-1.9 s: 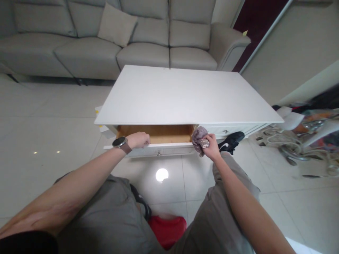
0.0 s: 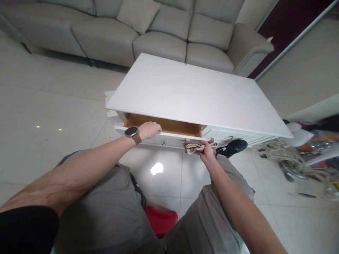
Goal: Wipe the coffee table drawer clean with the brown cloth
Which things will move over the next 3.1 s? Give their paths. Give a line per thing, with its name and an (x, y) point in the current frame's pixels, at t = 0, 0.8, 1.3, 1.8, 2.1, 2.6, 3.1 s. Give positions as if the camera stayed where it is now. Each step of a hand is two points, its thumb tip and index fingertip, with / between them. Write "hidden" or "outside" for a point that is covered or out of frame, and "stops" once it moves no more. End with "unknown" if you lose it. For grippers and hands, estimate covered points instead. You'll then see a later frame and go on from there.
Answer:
brown patterned cloth: hidden hidden (194, 142) (186, 142) (182, 142) (175, 142) (188, 143)
left hand: (155, 132)/(159, 134) (150, 136)/(152, 131) stops

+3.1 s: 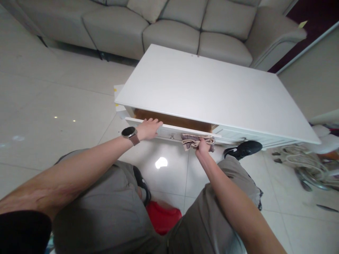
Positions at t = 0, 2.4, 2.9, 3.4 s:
brown patterned cloth: (196, 143) hidden hidden (156, 138)
left hand: (157, 133)/(161, 127) (157, 133)/(164, 126) (153, 129)/(159, 125) (139, 125)/(144, 123)

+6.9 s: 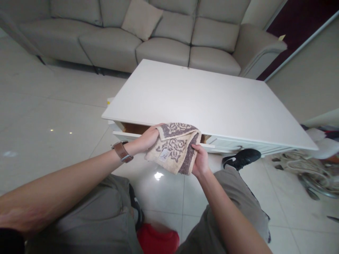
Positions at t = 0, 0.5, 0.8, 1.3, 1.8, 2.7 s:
brown patterned cloth: (175, 147) (179, 149) (183, 149) (182, 149) (184, 148) (176, 144)
left hand: (167, 128)/(172, 127) (167, 138)/(176, 126) (172, 150)/(184, 143) (182, 157)/(180, 160) (181, 161)/(185, 162) (176, 135)/(175, 128)
right hand: (189, 146)/(185, 141) (187, 144)/(186, 139) (188, 141)/(187, 138) (187, 142)/(186, 140) (186, 144)/(188, 139) (181, 144)/(185, 136)

